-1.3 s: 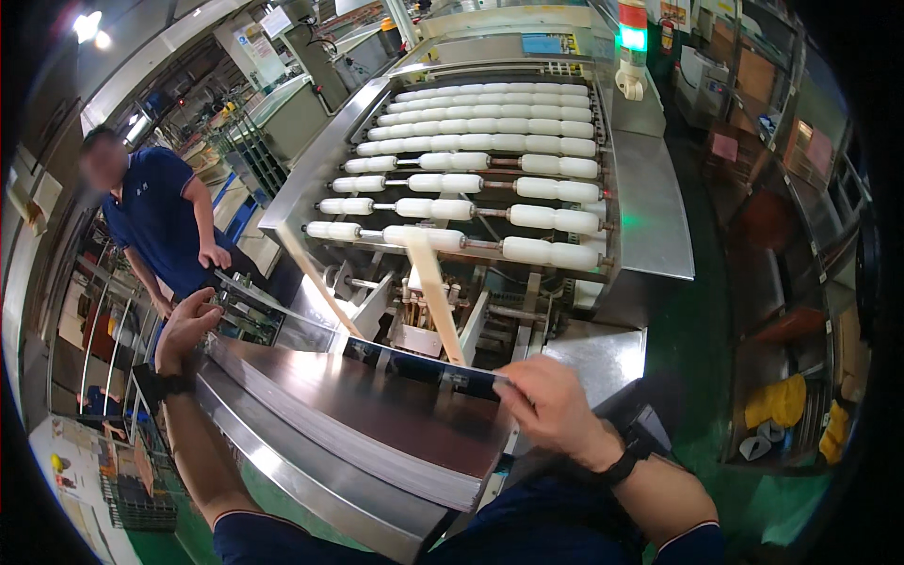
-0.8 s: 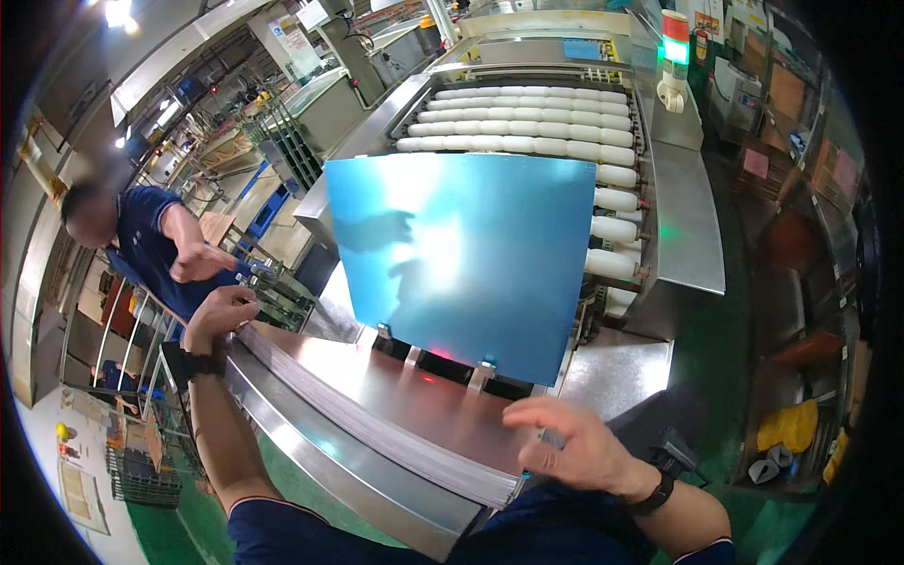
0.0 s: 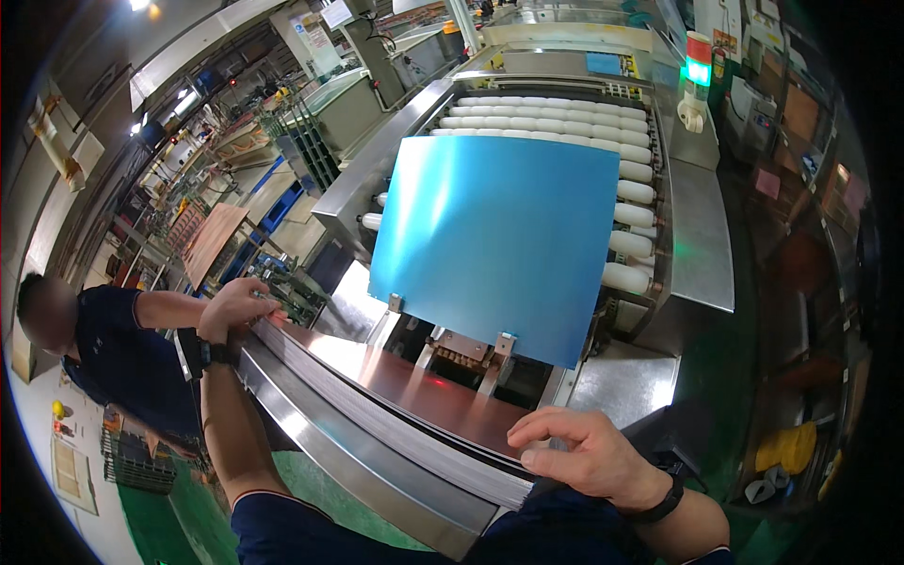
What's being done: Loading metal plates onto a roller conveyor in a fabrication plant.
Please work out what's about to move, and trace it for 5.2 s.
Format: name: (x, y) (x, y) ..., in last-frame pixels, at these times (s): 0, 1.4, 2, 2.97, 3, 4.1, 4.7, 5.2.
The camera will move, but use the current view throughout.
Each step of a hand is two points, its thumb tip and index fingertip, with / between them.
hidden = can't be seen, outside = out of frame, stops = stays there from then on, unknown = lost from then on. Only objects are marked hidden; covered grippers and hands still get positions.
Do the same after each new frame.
right hand: (527, 460)/(514, 444) (557, 424)/(534, 417) (550, 438)/(549, 410) (532, 433)/(527, 418) stops

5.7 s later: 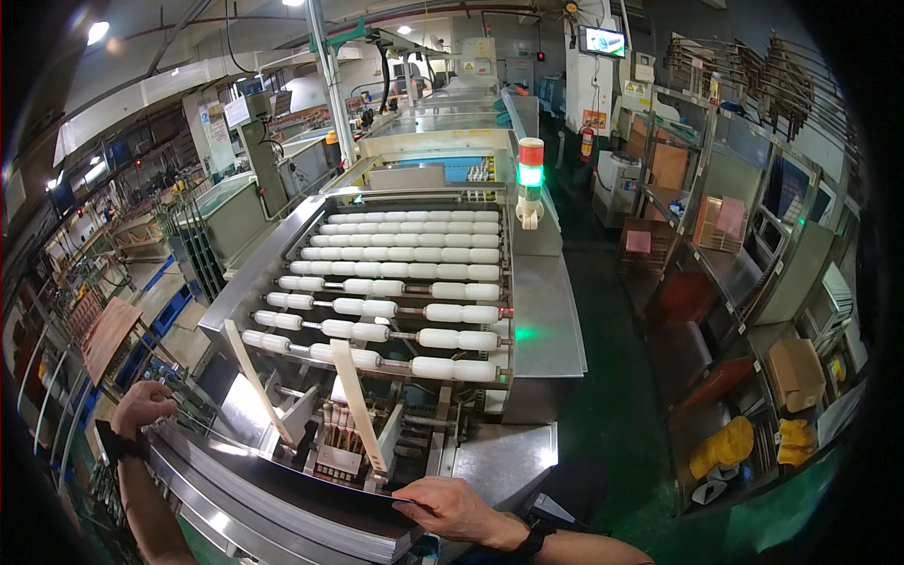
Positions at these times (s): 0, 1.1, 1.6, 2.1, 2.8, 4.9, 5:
blue and copper metal plate: (275, 477) (297, 465) (309, 444) (282, 440) (466, 188) stops
right hand: (398, 509)/(391, 495) (397, 512)/(395, 499) (401, 508)/(403, 500) (406, 508)/(404, 500) (408, 501)/(405, 483) (395, 513)/(393, 502) (396, 510)/(393, 499)

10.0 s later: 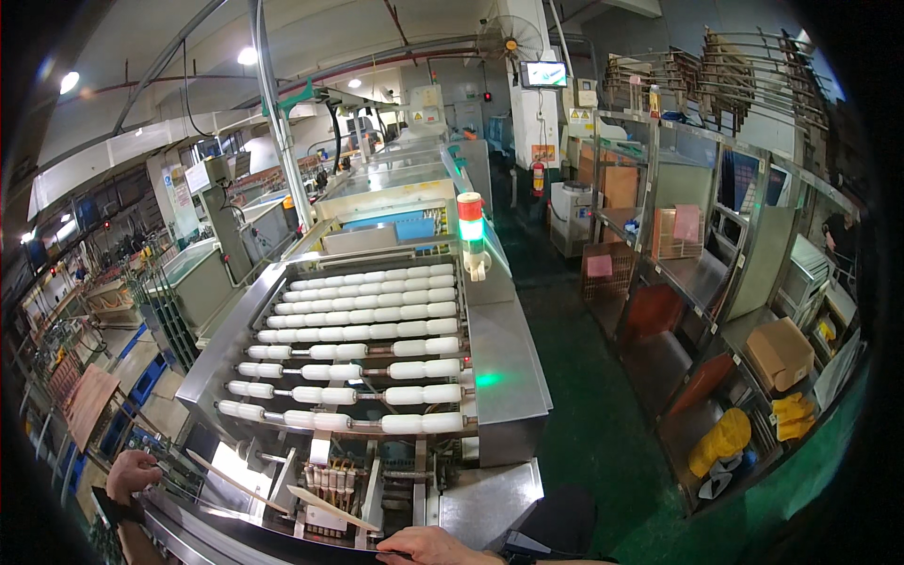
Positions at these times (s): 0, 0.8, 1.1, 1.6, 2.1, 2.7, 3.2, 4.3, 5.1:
blue and copper metal plate: (261, 537) (261, 530) (262, 532) (262, 508) (312, 439) (327, 327) stops
blue and copper metal plate: hidden hidden hidden (276, 533) (276, 533) (276, 533) (257, 531) (252, 529) (245, 535)
left hand: (156, 478)/(151, 470) (159, 470)/(153, 467) (160, 468)/(153, 457) (152, 466)/(149, 448) (154, 474)/(147, 473) (154, 475)/(149, 472) (156, 480)/(153, 477) (160, 479)/(156, 473) (161, 476)/(154, 468)
right hand: (379, 558)/(384, 555) (384, 557)/(385, 549) (389, 555)/(382, 543) (385, 541)/(386, 536) (396, 499)/(401, 478) outside (374, 552)/(368, 544) (376, 555)/(364, 552) outside

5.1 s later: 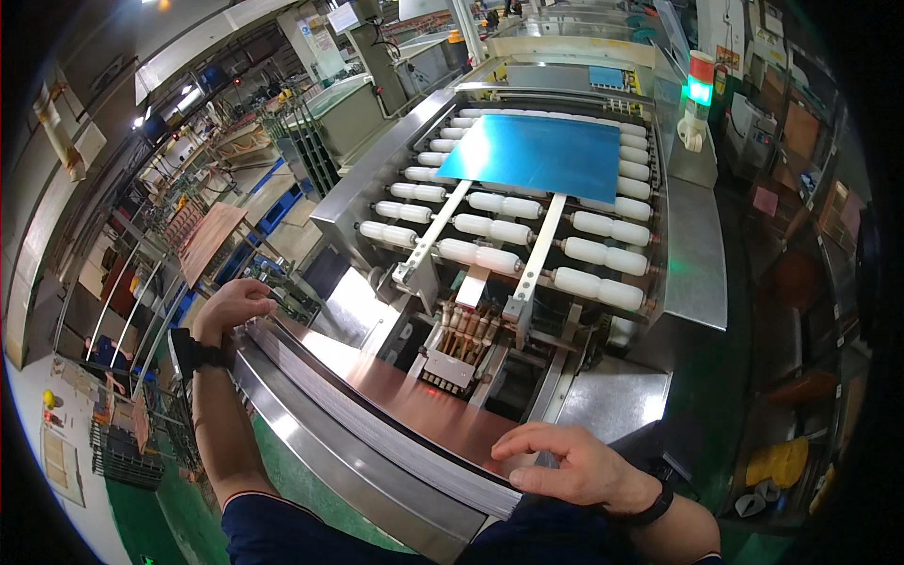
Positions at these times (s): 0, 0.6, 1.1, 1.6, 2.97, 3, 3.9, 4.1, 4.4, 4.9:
blue and copper metal plate: (374, 405) (383, 405) (396, 404) (388, 399) (383, 399) (383, 398) (385, 399) (385, 398) (384, 398) (387, 388)
right hand: (516, 478)/(497, 457) (522, 492)/(509, 461) (516, 475)/(518, 445) (506, 468)/(496, 439) (506, 449)/(496, 430) (506, 449)/(497, 429) (511, 449)/(511, 435) stops

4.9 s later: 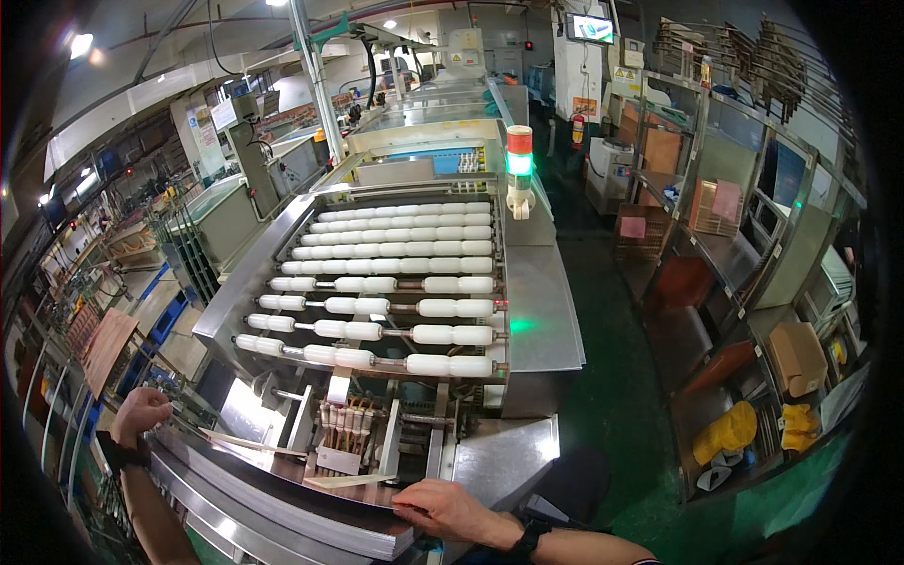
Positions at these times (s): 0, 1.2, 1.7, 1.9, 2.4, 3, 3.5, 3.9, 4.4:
blue and copper metal plate: (271, 479) (302, 412) (312, 375) stops
left hand: (165, 413)/(163, 411) (161, 408)/(152, 387) (167, 416)/(163, 415) (167, 415)/(163, 413) (164, 411)/(163, 410) (172, 420)/(167, 413) (170, 418)/(161, 408) (163, 416)/(160, 416) (161, 414)/(160, 416)
right hand: (398, 514)/(397, 503) (409, 448)/(418, 446) (392, 545)/(383, 527) (388, 541)/(380, 533) (397, 498)/(392, 489) (397, 521)/(387, 502) (396, 516)/(389, 504) (396, 507)/(391, 496) (396, 507)/(391, 496)

